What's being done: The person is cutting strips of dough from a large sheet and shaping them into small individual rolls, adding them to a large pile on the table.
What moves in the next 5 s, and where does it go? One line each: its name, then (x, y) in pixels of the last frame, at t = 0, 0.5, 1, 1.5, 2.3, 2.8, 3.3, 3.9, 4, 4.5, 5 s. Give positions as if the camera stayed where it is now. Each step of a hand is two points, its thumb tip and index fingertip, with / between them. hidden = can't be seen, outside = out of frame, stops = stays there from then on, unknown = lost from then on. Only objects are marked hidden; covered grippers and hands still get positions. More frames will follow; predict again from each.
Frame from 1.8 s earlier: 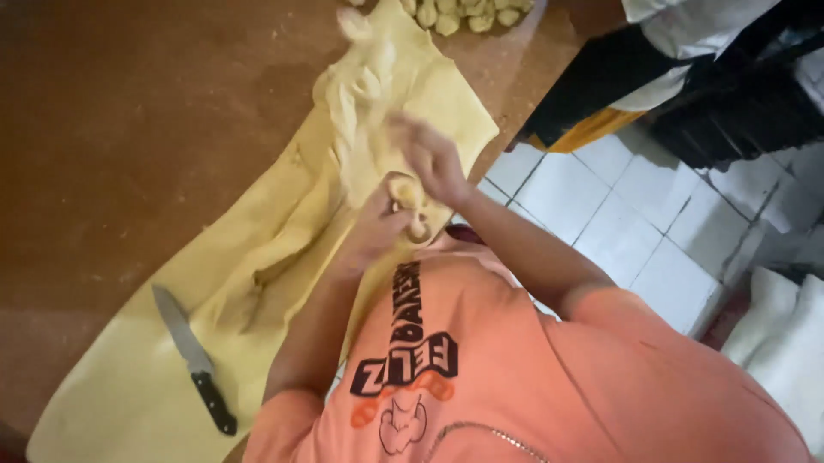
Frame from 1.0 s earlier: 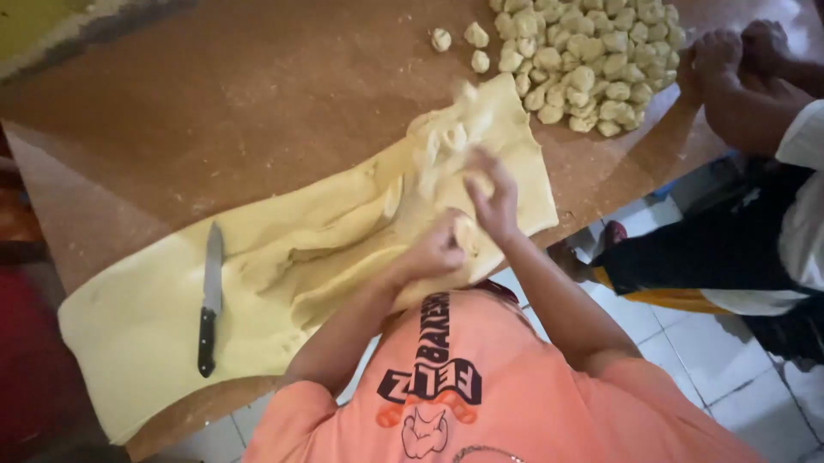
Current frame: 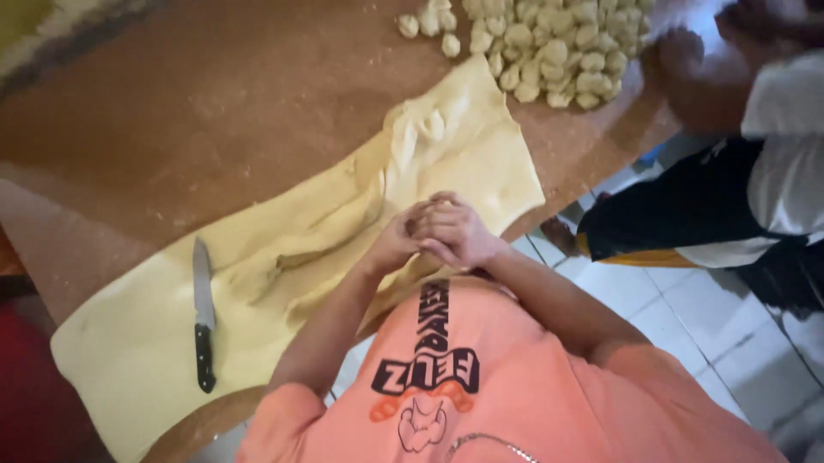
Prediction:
short dough strip: (399, 264) (417, 226) (371, 249) (399, 206) (457, 229) (470, 221) (450, 211) (444, 211) (435, 226) (453, 232) (447, 217)
small dough ball: hidden (430, 181) outside stops
left hand: (435, 243)/(444, 226) (434, 207)/(432, 227) (371, 259)/(374, 236) (392, 209)/(390, 197) (460, 234)/(460, 235) (455, 202)/(461, 195) (453, 211)/(455, 197) (454, 183)/(441, 217) (449, 215)/(445, 222) (458, 210)/(471, 216) (463, 218)/(456, 231)
right hand: (427, 241)/(434, 242) (421, 170)/(433, 193) (411, 140)/(422, 132) (405, 180)/(413, 173) (465, 131)/(478, 123) (474, 181)/(478, 179) (487, 144)/(498, 114) (462, 153)/(472, 179) (463, 149)/(472, 171) (457, 200)/(460, 204) (460, 154)/(462, 168)

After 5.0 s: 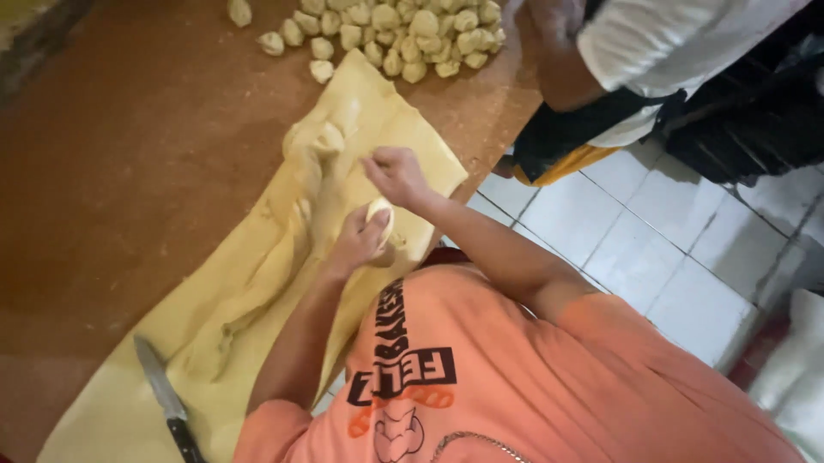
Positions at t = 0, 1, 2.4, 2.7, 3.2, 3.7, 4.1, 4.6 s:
short dough strip: (380, 221) (433, 224) (416, 238) (432, 235) (454, 196) (488, 231) (440, 208) (458, 274)
left hand: (396, 217)/(394, 231) (452, 233)/(445, 209) (411, 218)/(414, 204) (458, 225)/(451, 228) (435, 171)/(454, 181) (501, 231)/(488, 232) (430, 186)/(442, 194) (467, 266)/(472, 262)
right hand: (373, 152)/(382, 165) (396, 130)/(401, 128) (396, 204)/(404, 197) (411, 140)/(426, 141) (443, 147)/(451, 151) (439, 114)/(454, 104) (431, 172)/(435, 176) (420, 152)/(433, 139)

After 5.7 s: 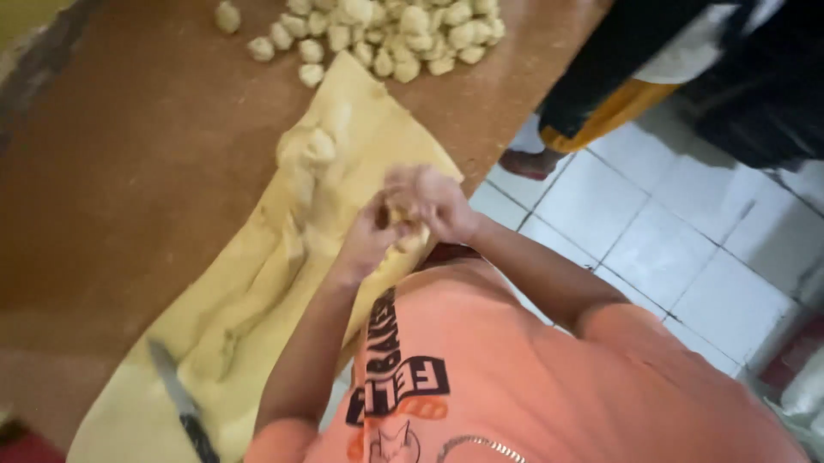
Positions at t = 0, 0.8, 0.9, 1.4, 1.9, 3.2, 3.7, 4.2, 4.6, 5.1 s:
short dough strip: (406, 228) (424, 231) (372, 216) (363, 239) (297, 301) outside (367, 371) hidden hidden hidden
long twisted dough strip: (283, 257) (283, 257) (283, 257) (283, 257) (283, 257) (283, 257) (283, 257) (295, 249) (285, 227) (266, 289)
left hand: (404, 217)/(403, 192) (436, 235)/(436, 216) (389, 222)/(382, 188) (363, 218)/(380, 235) (312, 334)/(324, 308) (323, 453)/outside (390, 341)/(395, 341) (306, 289)/(306, 274) (294, 227)/(282, 213) (260, 297)/(242, 290)
right hand: (396, 188)/(392, 177) (358, 149)/(360, 126) (359, 171)/(350, 156) (336, 214)/(353, 226) (292, 178)/(303, 154) outside (600, 403)/(627, 386) (325, 143)/(316, 135) (279, 263)/(250, 213) (342, 243)/(345, 203)

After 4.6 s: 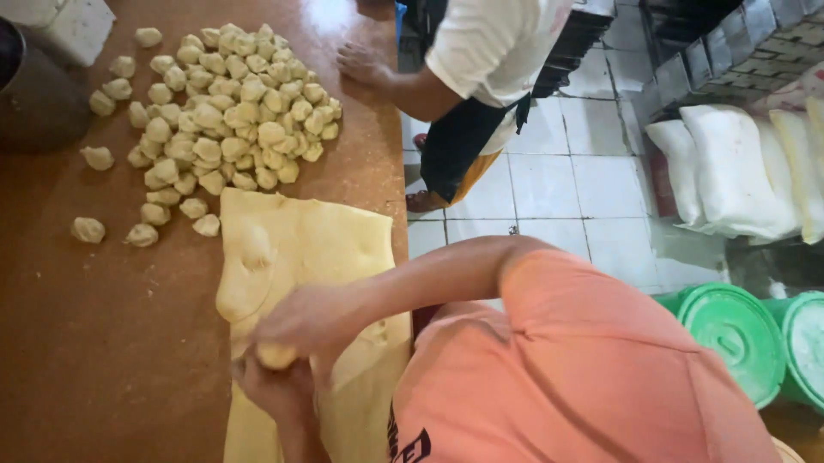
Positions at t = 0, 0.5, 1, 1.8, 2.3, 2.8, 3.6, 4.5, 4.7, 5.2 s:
long twisted dough strip: (273, 360) (295, 429) (315, 357) (316, 355) (331, 365) (323, 356) (311, 371) (306, 425) (308, 422) (302, 427)
left hand: (283, 350)/(265, 347) (299, 434)/(278, 441) (335, 355)/(308, 361) (319, 213)/(314, 210) (322, 220)/(305, 211) (320, 211)/(299, 204) (371, 193)/(344, 183) (388, 323)/(387, 320) (394, 338)/(384, 319) (348, 329)/(367, 319)
right hand: (304, 373)/(250, 347) (345, 315)/(323, 283) (289, 214)/(263, 184) (326, 202)/(303, 187) (82, 217)/(81, 201) (6, 221)/(3, 218) (346, 185)/(343, 200) (320, 321)/(350, 309) (300, 303)/(301, 282) (350, 351)/(348, 337)

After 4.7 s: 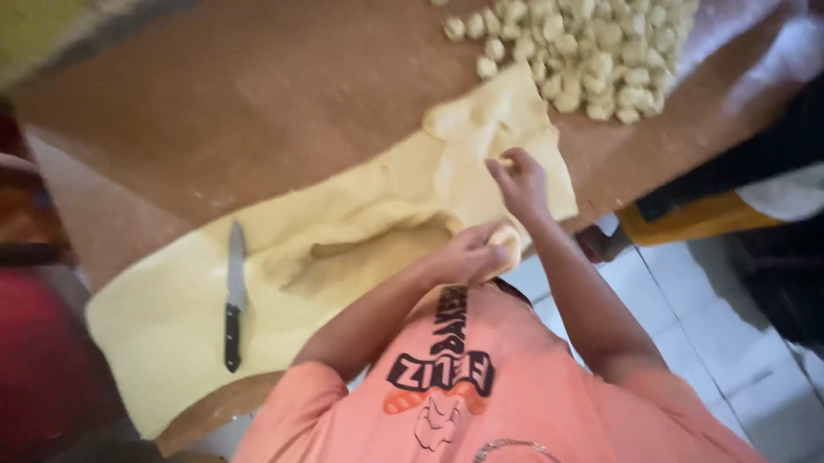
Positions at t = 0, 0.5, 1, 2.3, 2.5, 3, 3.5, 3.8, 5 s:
long twisted dough strip: (393, 216) (387, 214) (407, 217) (397, 211) (404, 209) (391, 212) (406, 212) (392, 201) (375, 211)
small dough ball: hidden hidden hidden hidden hidden (504, 209) (438, 56) stops
left hand: (500, 244)/(511, 229) (476, 210)/(489, 223) (514, 248)/(518, 240) (494, 199)/(504, 220) (544, 261)/(535, 259) (480, 230)/(481, 218) (502, 269)/(503, 264) (462, 225)/(469, 218) (472, 247)/(468, 248)
right hand: (484, 157)/(499, 150) (483, 207)/(486, 204) (496, 156)/(506, 138) (501, 182)/(506, 198) (477, 166)/(487, 179) (488, 203)/(487, 208) (479, 168)/(491, 152) (458, 208)/(466, 216) (447, 164)/(456, 175)

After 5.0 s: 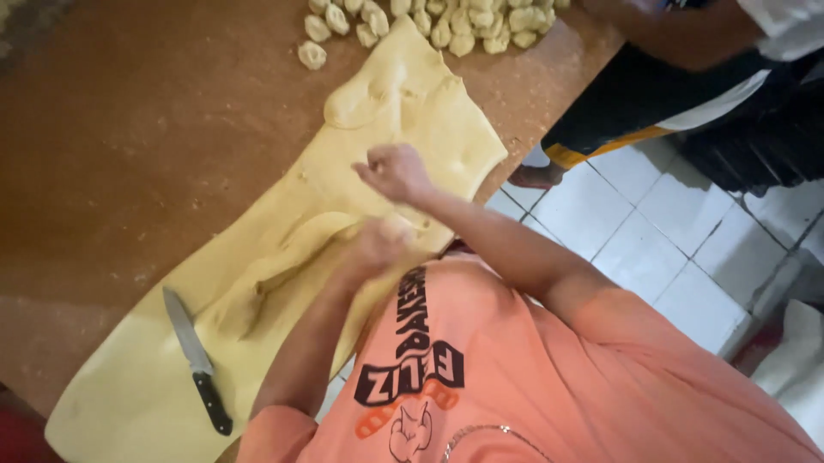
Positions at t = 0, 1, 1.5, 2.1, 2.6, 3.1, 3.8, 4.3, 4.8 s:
long twisted dough strip: (309, 238) (319, 255) (303, 247) (296, 251) (332, 245) (316, 258) (313, 266) (365, 224) (318, 272)
small dough ball: hidden hidden (383, 191) (343, 42) stops
small dough ball: hidden hidden hidden (395, 184) outside stops
small dough ball: hidden hidden hidden hidden (440, 115) (274, 13) stops
left hand: (419, 237)/(416, 238) (419, 243)/(421, 229) (382, 198)/(398, 215) (391, 210)/(395, 215) (438, 146)/(438, 168) (390, 204)/(401, 216) (383, 228)/(384, 219) (430, 148)/(431, 174) (383, 233)/(385, 225)
right hand: (365, 161)/(379, 169) (377, 150)/(378, 140) (360, 184)/(379, 196) (365, 189)/(387, 197) (424, 106)/(427, 123) (369, 183)/(391, 190) (363, 214)/(376, 213) (415, 116)/(429, 141) (368, 219)/(385, 219)

